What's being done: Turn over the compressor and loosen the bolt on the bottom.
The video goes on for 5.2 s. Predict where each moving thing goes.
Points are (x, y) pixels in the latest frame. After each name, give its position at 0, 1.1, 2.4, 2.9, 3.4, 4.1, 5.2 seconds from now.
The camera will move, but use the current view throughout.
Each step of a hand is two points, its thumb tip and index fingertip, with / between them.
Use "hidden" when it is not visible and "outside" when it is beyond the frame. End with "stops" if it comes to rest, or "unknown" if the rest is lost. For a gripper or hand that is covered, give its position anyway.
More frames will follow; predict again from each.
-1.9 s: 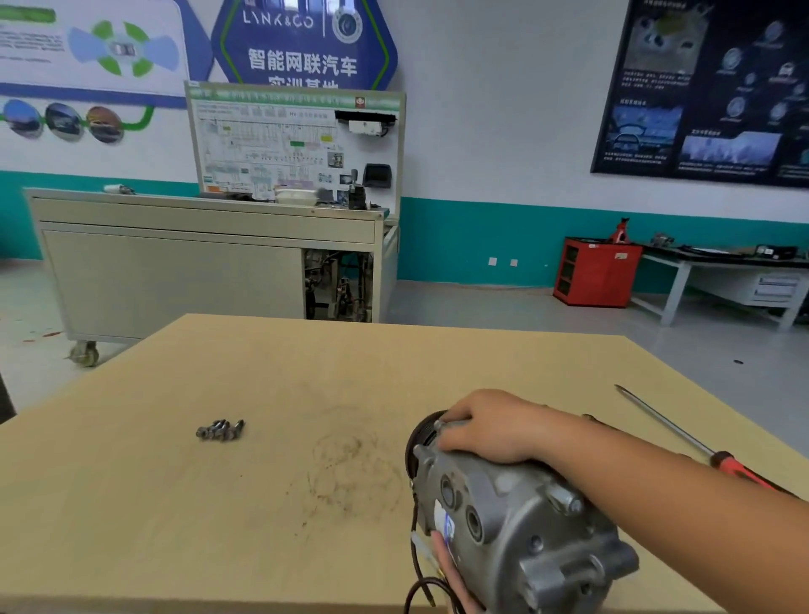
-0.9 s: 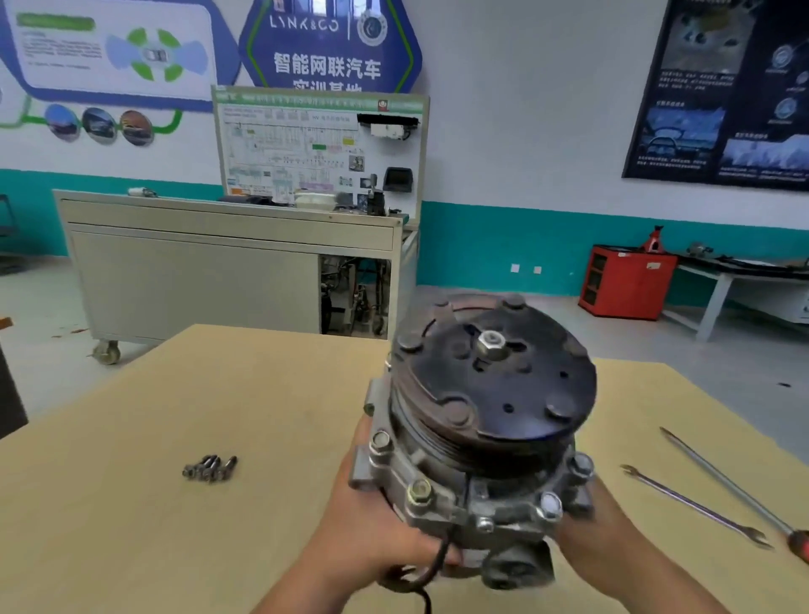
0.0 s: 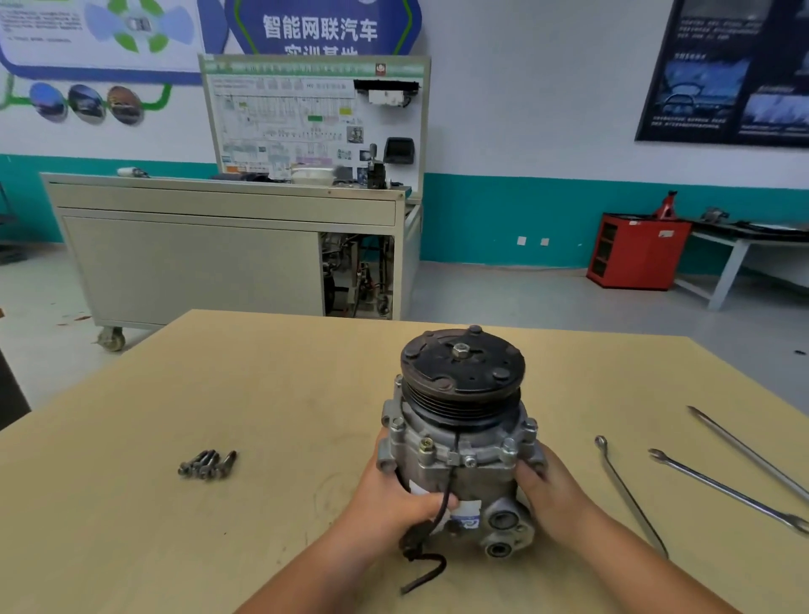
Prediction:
grey metal compressor with black pulley: (460, 446) (465, 449) (476, 456) (476, 458) (476, 461) (476, 463) (469, 453)
chrome offset ring wrench: (633, 503) (633, 503) hidden outside outside outside outside
left hand: (442, 504)/(430, 455) (518, 585)/(416, 497) (524, 523)/(478, 489) unknown
right hand: (494, 451)/(477, 432) (499, 418)/(483, 431) unknown

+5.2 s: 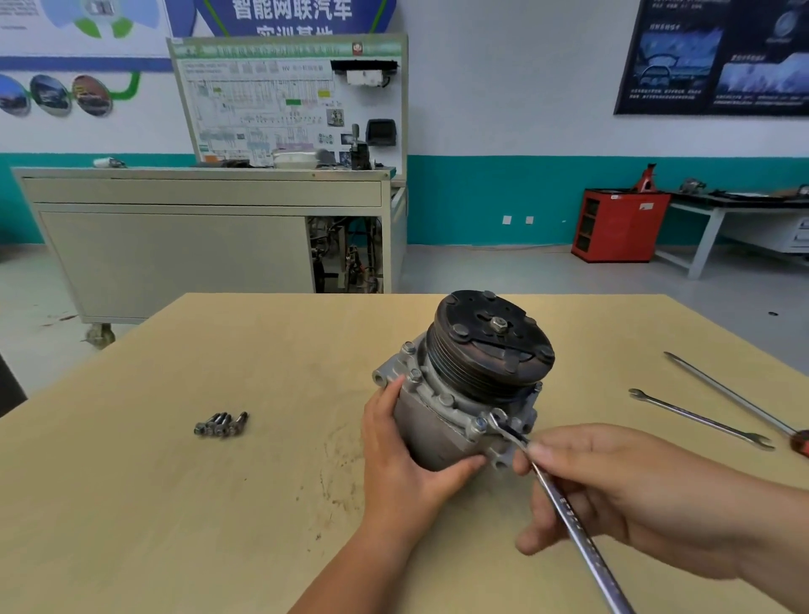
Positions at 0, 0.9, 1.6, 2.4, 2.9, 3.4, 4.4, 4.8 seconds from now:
chrome offset ring wrench: (565, 513) (630, 446) (620, 438) (588, 400) (554, 516) (619, 417) (616, 496) (567, 495)
right hand: (529, 460)/(511, 486) (537, 415)/(552, 444) (535, 414)/(556, 441) (532, 398)/(547, 420) (520, 450)/(524, 483) (537, 404)/(549, 424) (556, 443)/(570, 464) (536, 433)/(526, 462)

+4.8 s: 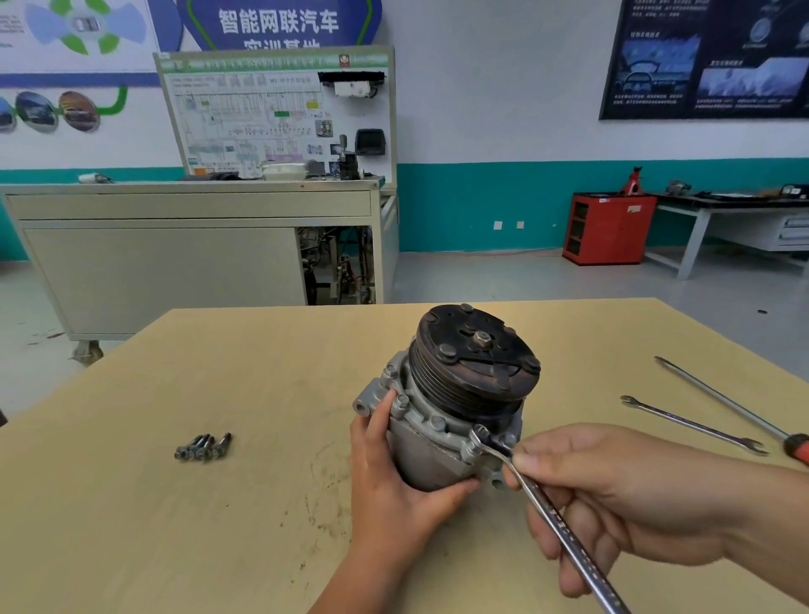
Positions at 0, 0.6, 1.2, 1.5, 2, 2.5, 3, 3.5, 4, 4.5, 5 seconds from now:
chrome offset ring wrench: (554, 522) (606, 513) (554, 519) (631, 501) (522, 528) (600, 516) (539, 530) (570, 534) (593, 447) (552, 535) (615, 497)
right hand: (520, 456)/(512, 485) (537, 462)/(558, 488) (494, 464)/(517, 499) (531, 459)/(554, 479) (494, 464)/(479, 499) (543, 468)/(557, 496) (499, 464)/(496, 502) (531, 481)/(542, 505) (510, 428)/(537, 463) (497, 457)/(505, 497) (519, 450)/(535, 479)

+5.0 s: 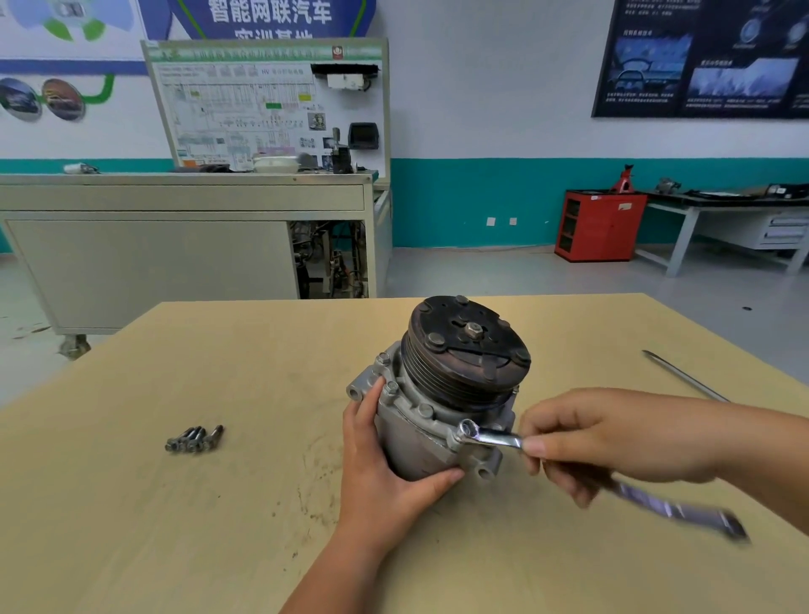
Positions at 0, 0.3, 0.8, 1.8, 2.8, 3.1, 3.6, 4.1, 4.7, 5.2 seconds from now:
chrome offset ring wrench: (602, 481) (525, 521) (591, 512) (558, 405) (593, 426) (533, 506) (535, 517) (549, 511) (567, 502) (538, 521)
right hand: (509, 437)/(525, 465) (496, 452)/(490, 486) (491, 437)/(516, 478) (504, 408)/(523, 431) (527, 418)/(540, 438) (495, 450)/(502, 490) (479, 444)/(492, 491) (482, 446)/(492, 480) (510, 441)/(521, 469) (478, 451)/(486, 483)

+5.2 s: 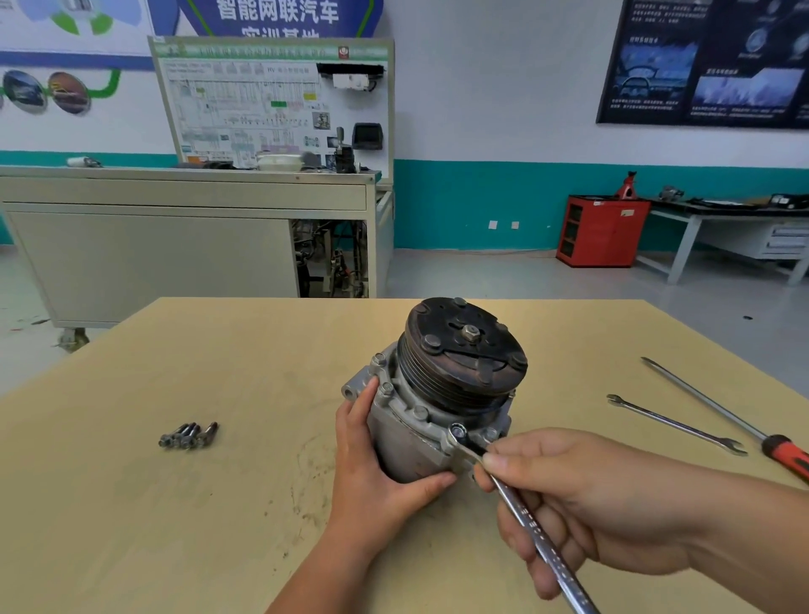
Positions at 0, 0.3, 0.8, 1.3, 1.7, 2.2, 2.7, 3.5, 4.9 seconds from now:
chrome offset ring wrench: (531, 527) (554, 411) (512, 522) (578, 453) (525, 515) (554, 519) (576, 514) (604, 467) (612, 511)
left hand: (460, 478)/(381, 375) (461, 478)/(382, 374) (461, 477)/(382, 375) (462, 481)/(383, 375) (460, 477)/(383, 375) (461, 481)/(384, 377) (460, 480)/(385, 375) (455, 483)/(385, 374) (425, 420)/(432, 414)
right hand: (473, 455)/(480, 487) (497, 415)/(511, 436) (472, 455)/(485, 497) (509, 431)/(518, 456) (497, 458)/(498, 495) (479, 444)/(504, 487) (522, 445)/(538, 482) (530, 432)/(548, 456) (523, 466)/(532, 484)

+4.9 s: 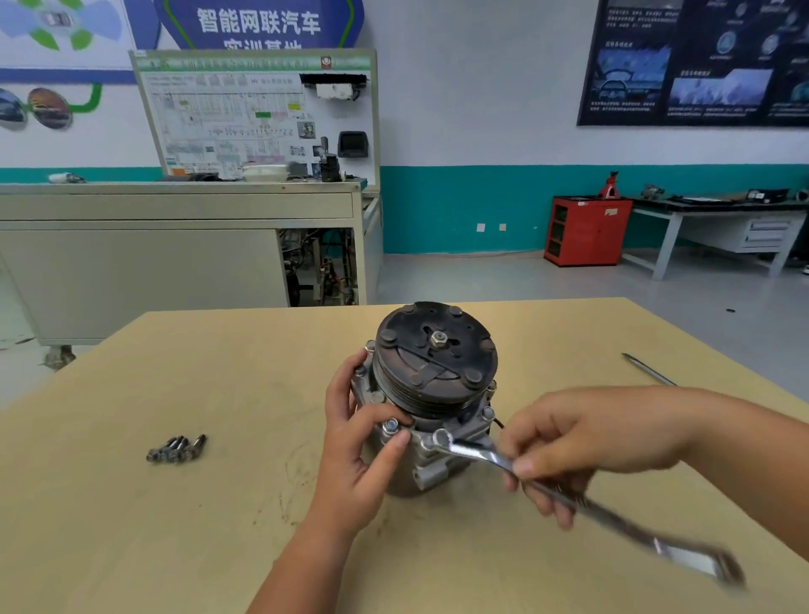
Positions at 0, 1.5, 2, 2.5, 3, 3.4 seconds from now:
chrome offset ring wrench: (579, 503) (504, 503) (428, 514) (453, 515) (530, 436) (485, 519)
left hand: (405, 423)/(411, 418) (433, 477)/(355, 375) (435, 458)/(331, 381) (439, 465)/(338, 384) (435, 470)/(347, 386) (432, 471)/(348, 387)
right hand: (498, 463)/(505, 480) (438, 473)/(458, 507) (415, 464)/(398, 494) (425, 464)/(418, 500) (470, 424)/(484, 451) (456, 462)/(459, 494)

